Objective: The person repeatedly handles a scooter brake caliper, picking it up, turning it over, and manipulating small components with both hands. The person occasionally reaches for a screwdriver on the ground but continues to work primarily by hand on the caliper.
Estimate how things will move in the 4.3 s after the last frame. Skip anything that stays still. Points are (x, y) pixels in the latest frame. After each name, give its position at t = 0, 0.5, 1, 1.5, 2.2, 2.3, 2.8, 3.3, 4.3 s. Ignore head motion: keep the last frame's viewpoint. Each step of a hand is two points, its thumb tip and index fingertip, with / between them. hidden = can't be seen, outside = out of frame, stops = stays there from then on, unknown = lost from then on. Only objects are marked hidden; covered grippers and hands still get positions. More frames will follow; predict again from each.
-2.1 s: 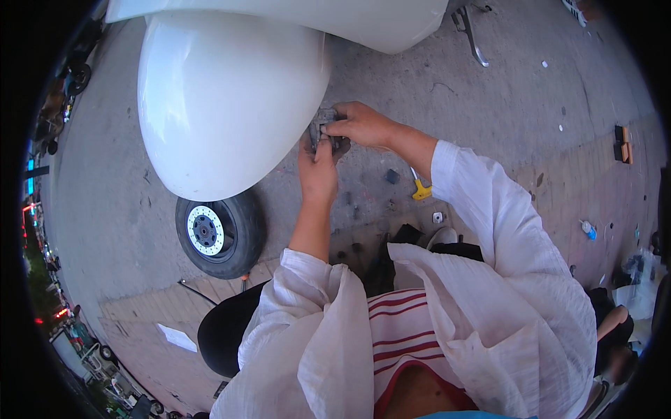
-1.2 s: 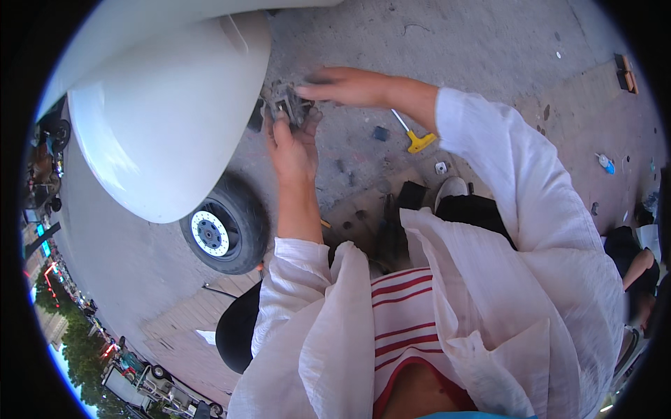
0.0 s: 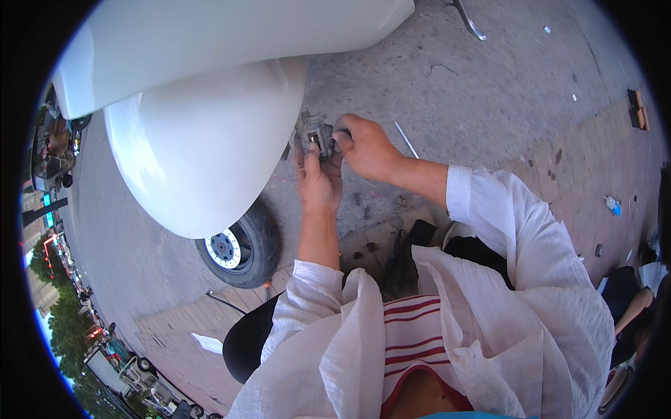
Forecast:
gray metal brake caliper: (317, 137) (326, 134) (341, 124) (342, 124) (315, 144) (314, 145) (314, 144) (329, 134) (330, 129)
small dark brake pad: (342, 134) (345, 125) (365, 119) (377, 129) (374, 105) (378, 106) (352, 133) (367, 133) (361, 118)
left hand: (313, 143)/(306, 125) (320, 138)/(322, 119) (336, 129)/(342, 111) (337, 130)/(333, 113) (300, 155)/(325, 147) (299, 158)/(322, 149) (311, 159)/(317, 163) (307, 145)/(330, 133) (332, 134)/(318, 121)
right hand: (337, 134)/(340, 131) (340, 127)/(356, 132) (358, 122)/(366, 119) (361, 115)/(380, 124) (381, 98)/(373, 101) (378, 108)/(367, 106) (346, 149)/(326, 126) (357, 148)/(339, 118) (362, 120)/(351, 120)

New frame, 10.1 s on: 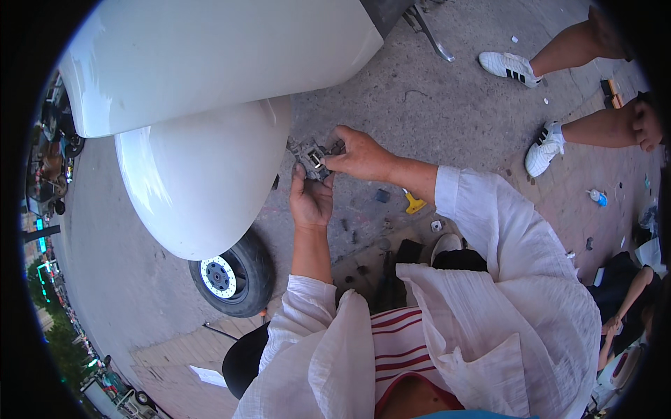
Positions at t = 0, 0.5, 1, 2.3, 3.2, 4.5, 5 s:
small dark brake pad: (335, 150) (336, 147) (334, 147) (331, 165) (325, 153) hidden hidden
left hand: (299, 165)/(308, 152) (300, 162)/(307, 150) (310, 161)/(309, 153) (284, 157)/(308, 145) (289, 159)/(293, 148) (293, 157)/(297, 146) (296, 157)/(301, 146)
right hand: (329, 160)/(335, 146) (330, 159)/(332, 150) (333, 154)/(331, 143) (330, 166)/(324, 159) (323, 160)/(321, 152) (327, 165)/(319, 155) (332, 171)/(316, 157)

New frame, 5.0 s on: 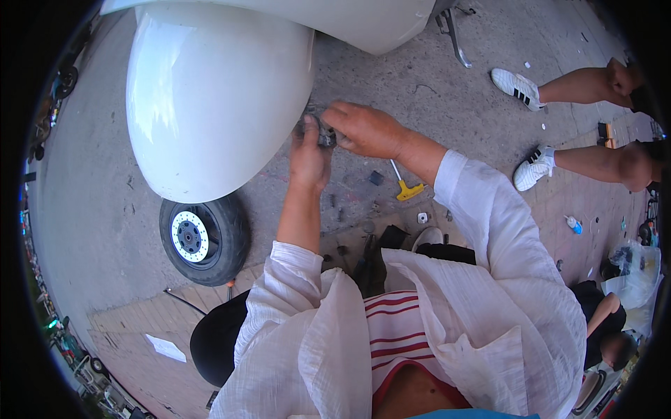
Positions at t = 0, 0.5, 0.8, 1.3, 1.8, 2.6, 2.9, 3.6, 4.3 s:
gray metal brake caliper: (322, 132) (325, 130) (325, 129) (331, 126) stops
small dark brake pad: hidden (342, 126) (344, 121) (343, 116) (357, 125) (343, 119) (343, 115) hidden hidden
right hand: (341, 139)/(329, 121) (344, 135)/(333, 120) (341, 132)/(331, 118) (341, 128)/(330, 116) (346, 129)/(355, 124) (340, 130)/(346, 127) (339, 129)/(346, 126) (336, 127)/(346, 126) (331, 128)/(345, 126)

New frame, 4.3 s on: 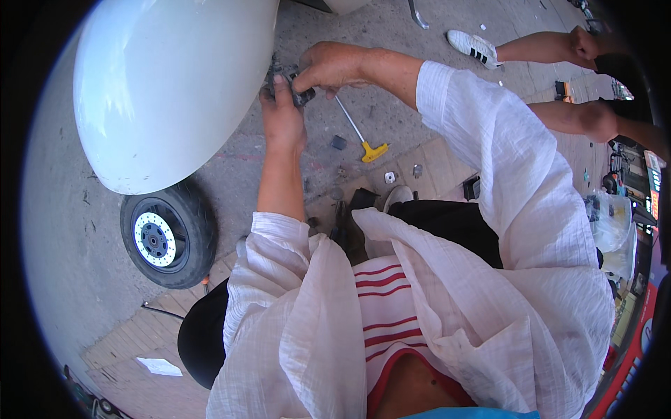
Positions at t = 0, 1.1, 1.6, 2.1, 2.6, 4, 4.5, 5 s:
small dark brake pad: hidden hidden (314, 88) (311, 89) (316, 88) hidden hidden (313, 68)
right hand: (296, 90)/(309, 88) (295, 90)/(311, 76) (316, 89)/(321, 80) (314, 92)/(320, 85) (310, 92)/(322, 88) (299, 86)/(316, 83) (299, 87)/(312, 88) (298, 76)/(307, 80)

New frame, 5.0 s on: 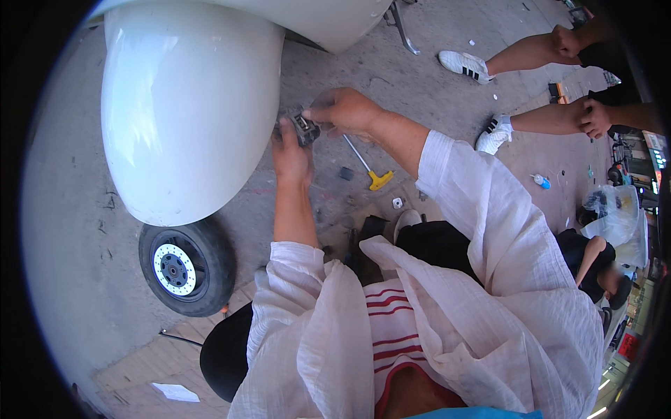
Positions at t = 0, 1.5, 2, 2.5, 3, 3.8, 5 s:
gray metal brake caliper: (301, 127) (294, 136) (284, 133) (287, 137) stops
small dark brake pad: (318, 107) (341, 103) hidden hidden hidden (324, 126) (302, 119)
left hand: (280, 121)/(284, 113) (274, 127)/(291, 121) (289, 131)/(287, 123) (270, 125)/(286, 119) (267, 126)/(292, 119) (284, 136)/(292, 123) (270, 129)/(289, 120)
right hand: (305, 115)/(314, 118) (325, 113)/(327, 117) (362, 166)/(355, 160) (380, 158)/(377, 150) (366, 139)/(362, 130) (321, 132)/(321, 123) (295, 129)/(300, 116)

